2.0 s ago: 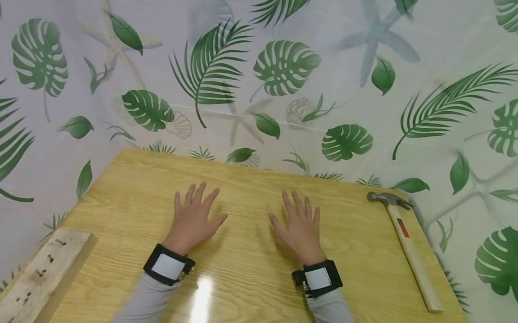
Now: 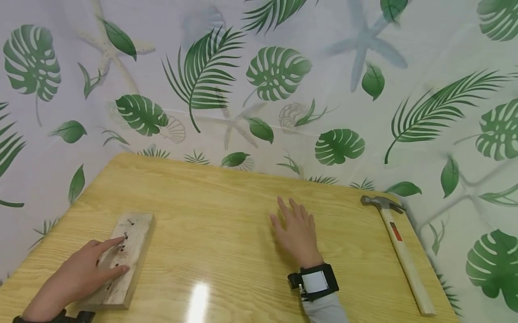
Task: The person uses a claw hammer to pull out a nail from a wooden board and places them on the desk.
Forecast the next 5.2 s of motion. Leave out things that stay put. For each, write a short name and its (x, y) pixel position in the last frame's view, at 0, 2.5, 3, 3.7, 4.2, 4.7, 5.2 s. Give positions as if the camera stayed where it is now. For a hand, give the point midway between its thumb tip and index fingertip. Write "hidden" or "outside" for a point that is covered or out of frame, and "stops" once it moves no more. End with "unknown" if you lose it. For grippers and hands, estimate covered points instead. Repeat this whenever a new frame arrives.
wooden board: (124, 260) (259, 213) stops
claw hammer with wooden handle: (400, 246) hidden (402, 241) (315, 220) (270, 221) (257, 224) (252, 206)
left hand: (147, 245) (256, 199) (251, 199) (267, 205) (274, 213) (264, 223) (254, 208)

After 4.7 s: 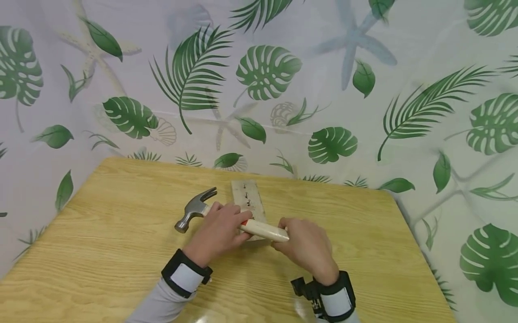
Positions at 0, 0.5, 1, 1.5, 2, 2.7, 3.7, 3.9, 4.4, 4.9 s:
claw hammer with wooden handle: (249, 225) (245, 208) (258, 211) (274, 214) (294, 219) (276, 179) (258, 157) (259, 157) (261, 178) (274, 197)
left hand: (258, 225) (247, 209) (259, 210) (271, 210) (245, 201) (245, 207) stops
right hand: (281, 233) (313, 186) (293, 189) (309, 195) (324, 193) (286, 133) (257, 117) (259, 119) (268, 138) (290, 172)

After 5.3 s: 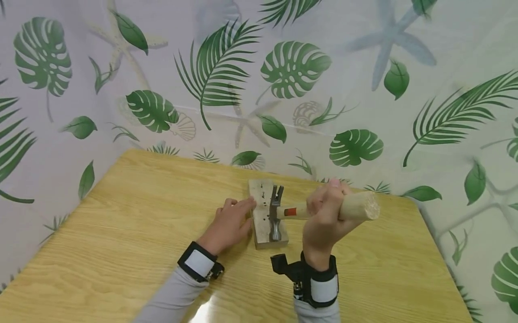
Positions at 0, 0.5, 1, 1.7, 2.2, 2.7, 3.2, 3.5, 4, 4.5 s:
claw hammer with wooden handle: (308, 211) (311, 222) (307, 227) (307, 218) (304, 217) (306, 216) (301, 212) (291, 189) (274, 157) (271, 151)
small dark nail: (277, 196) (270, 206) (264, 206) (181, 202) (174, 206) (173, 208) stops
left hand: (263, 205) (272, 204) (268, 201) (196, 201) (187, 206) (190, 204) (260, 205) (266, 210) stops
right hand: (331, 191) (338, 198) (333, 203) (324, 195) (320, 189) (321, 189) (314, 186) (300, 152) (272, 121) (267, 112)

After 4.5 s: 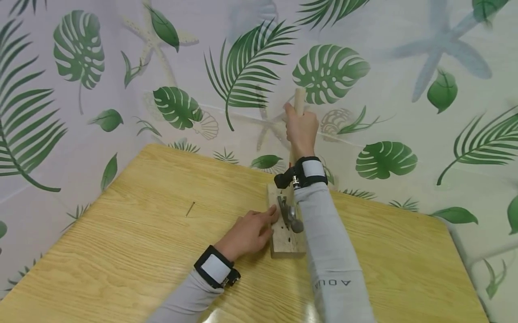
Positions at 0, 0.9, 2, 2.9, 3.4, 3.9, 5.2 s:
wooden board: (285, 221) (286, 222) (286, 244) (289, 245) (289, 245) (289, 245) (282, 242)
claw hammer with wooden handle: (295, 156) (304, 172) (345, 225) (346, 235) (344, 232) (343, 229) (304, 180)
small dark nail: hidden (284, 194) (297, 212) (253, 201) (197, 204) (198, 204) (196, 210)
left hand: (283, 217) (286, 219) (283, 230) (263, 199) (208, 206) (210, 207) (277, 220)
right hand: (293, 115) (311, 134) (381, 200) (385, 207) (377, 201) (375, 198) (306, 136)

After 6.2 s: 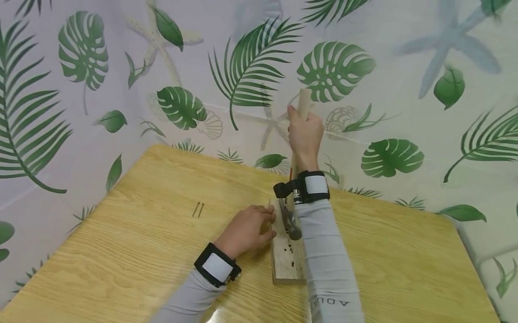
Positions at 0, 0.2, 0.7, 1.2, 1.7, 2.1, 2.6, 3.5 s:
claw hammer with wooden handle: (296, 161) (299, 164) (316, 192) (332, 226) (354, 241) (356, 243) (355, 243) hidden
small dark nail: hidden hidden (291, 205) (298, 208) (309, 229) (289, 223) (258, 199) hidden
left hand: (282, 220) (282, 220) (283, 218) (283, 217) (295, 213) (295, 222) (269, 202) unknown
right hand: (296, 119) (301, 123) (332, 160) (357, 206) (386, 213) (390, 214) (383, 209) unknown

